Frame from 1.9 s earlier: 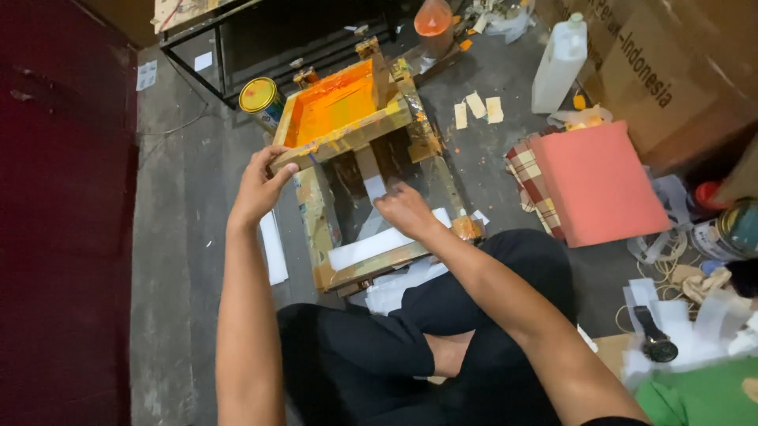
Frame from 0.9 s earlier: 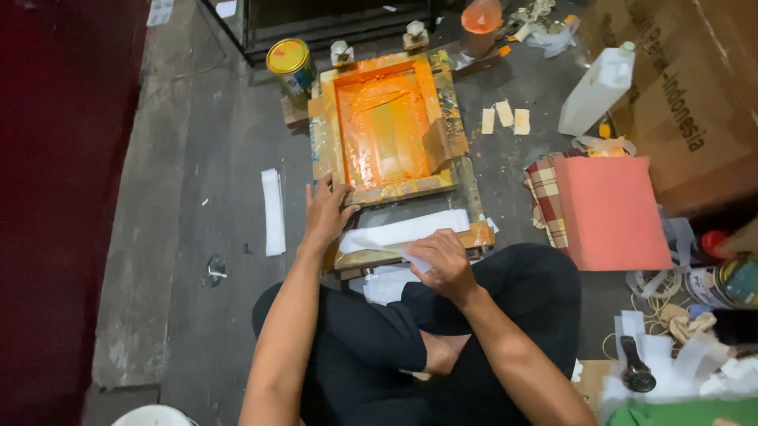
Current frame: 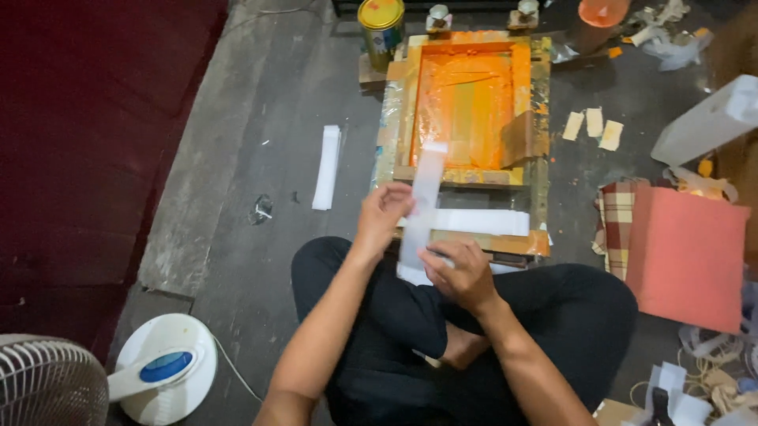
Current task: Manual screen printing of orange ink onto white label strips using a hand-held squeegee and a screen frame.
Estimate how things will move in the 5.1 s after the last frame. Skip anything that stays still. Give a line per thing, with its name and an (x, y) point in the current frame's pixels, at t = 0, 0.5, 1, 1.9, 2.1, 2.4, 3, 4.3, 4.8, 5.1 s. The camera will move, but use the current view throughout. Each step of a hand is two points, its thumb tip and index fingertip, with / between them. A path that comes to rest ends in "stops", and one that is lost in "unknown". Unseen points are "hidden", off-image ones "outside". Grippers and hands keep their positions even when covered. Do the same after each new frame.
wooden screen frame with orange ink: (464, 111) (464, 111) (464, 111) (464, 111) (464, 111) (464, 111) (464, 111) (463, 113) (471, 87) (468, 70)
white label strip: (423, 206) (324, 158) (327, 160) (323, 174) stops
white label strip: hidden hidden hidden (471, 227) (470, 227) (474, 227) (520, 229) (625, 221) (563, 238) (483, 207)
left hand: (415, 201)/(410, 190) (319, 151)/(320, 145) (316, 164)/(318, 160) (432, 243)/(442, 209) (433, 238)/(436, 215) (432, 239)/(433, 214) (432, 238)/(431, 214) (406, 189)/(404, 173) (408, 142)/(402, 126) (401, 112)/(396, 95)
right hand: (427, 260)/(421, 252) (434, 237)/(432, 232) (433, 225)/(429, 221) (513, 230)/(536, 236) (524, 231)/(533, 235) (534, 225)/(534, 226) (601, 220)/(606, 213) (614, 234)/(629, 221) (581, 246)/(580, 216) (493, 214)/(485, 188)

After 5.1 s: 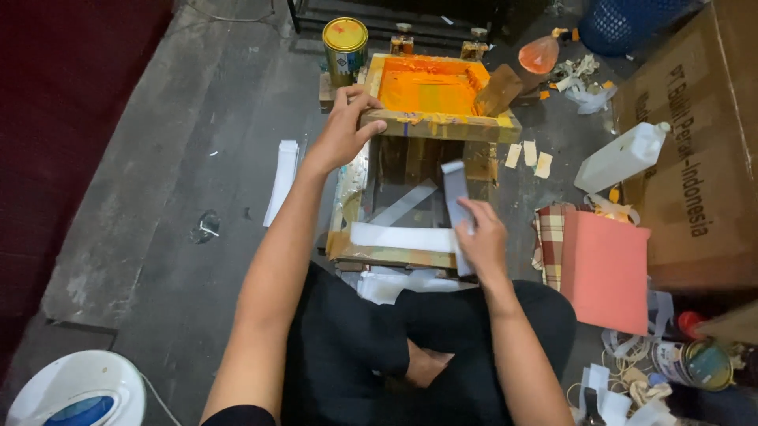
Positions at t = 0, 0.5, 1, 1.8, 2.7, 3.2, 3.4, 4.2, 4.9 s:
wooden screen frame with orange ink: (435, 95) (432, 92) (437, 95) (439, 101) (434, 116) (434, 129) (434, 135) stops
wooden squeegee: (499, 91) (499, 91) (499, 91) (499, 91) (499, 91) (499, 91) (499, 91) (484, 160) (439, 139)
white label strip: (458, 215) (424, 174) (427, 169) (427, 171) (426, 185) hidden hidden hidden hidden
left hand: (385, 123)/(380, 108) (383, 118)/(379, 102) (384, 121)/(381, 105) (385, 127)/(382, 111) (388, 161)/(383, 145) (388, 189)/(385, 172) (387, 201)/(385, 183) (391, 200)/(385, 176) (385, 209)/(382, 166)
right hand: (463, 224)/(456, 200) (415, 183)/(434, 170) (419, 229)/(426, 203) (414, 232)/(424, 199) (415, 238)/(423, 205) (431, 248)/(429, 220) (474, 215)/(470, 206) (490, 185)/(508, 178) (472, 154)/(480, 142)

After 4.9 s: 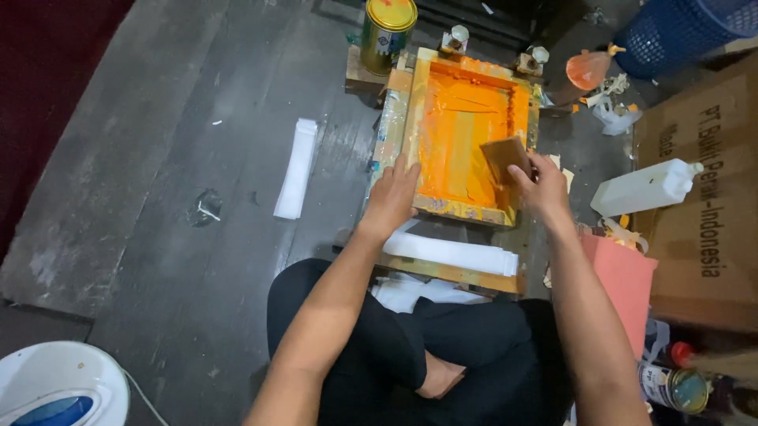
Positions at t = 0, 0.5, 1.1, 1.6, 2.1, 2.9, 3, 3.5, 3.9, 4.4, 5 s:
wooden squeegee: (507, 160) (470, 115) (479, 175) (504, 220) (506, 228) (509, 111) (505, 112) (526, 154) (560, 193) (611, 212) (616, 197)
left hand: (411, 213)/(415, 167) (410, 212)/(417, 168) (411, 212)/(417, 166) (417, 210)/(417, 165) (423, 210)/(419, 164) (427, 211)/(423, 161) (426, 211)/(422, 161) (427, 212)/(424, 163) (429, 214)/(426, 165) (427, 215)/(425, 167) (426, 200)/(409, 158)
right hand: (512, 171)/(520, 159) (477, 127)/(479, 111) (479, 178)/(473, 160) (478, 203)/(473, 185) (475, 209)/(472, 191) (485, 119)/(485, 116) (481, 120)/(481, 116) (479, 165)/(473, 150) (480, 196)/(474, 179) (481, 212)/(473, 196) (478, 202)/(476, 185)

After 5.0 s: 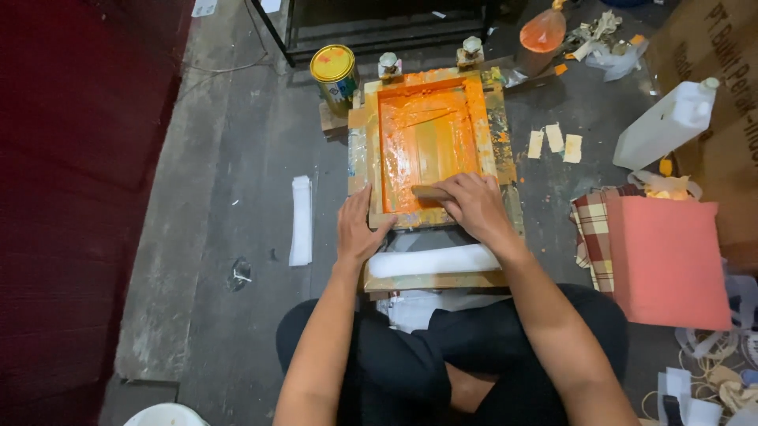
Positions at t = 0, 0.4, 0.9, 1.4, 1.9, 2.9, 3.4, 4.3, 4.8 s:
wooden squeegee: (436, 193) (435, 137) (438, 158) (439, 197) (437, 208) (433, 135) (435, 165) (443, 204) (440, 154)
left hand: (395, 217)/(370, 184) (368, 205)/(367, 186) (373, 204)/(371, 203) (385, 206)/(369, 202) stops
right hand: (443, 203)/(435, 188) (440, 148)/(431, 134) (444, 166)/(433, 154) (444, 205)/(435, 197) (446, 214)/(439, 209) (441, 145)/(430, 131) (443, 174)/(433, 163) (450, 214)/(438, 197) (449, 164)/(441, 152)

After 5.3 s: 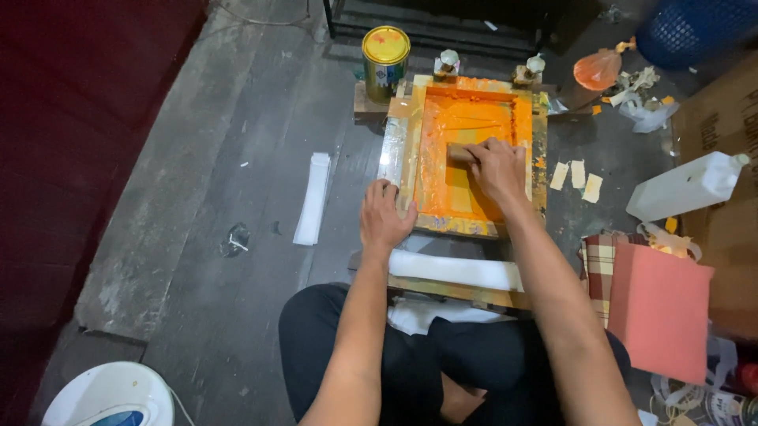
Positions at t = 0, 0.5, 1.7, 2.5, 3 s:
wooden squeegee: (470, 154) (471, 210) (478, 206) (478, 148) (475, 205)
right hand: (473, 165)/(467, 150) (479, 220)/(468, 205) (481, 217)/(471, 207) (479, 157)/(471, 145) (479, 216)/(473, 210)

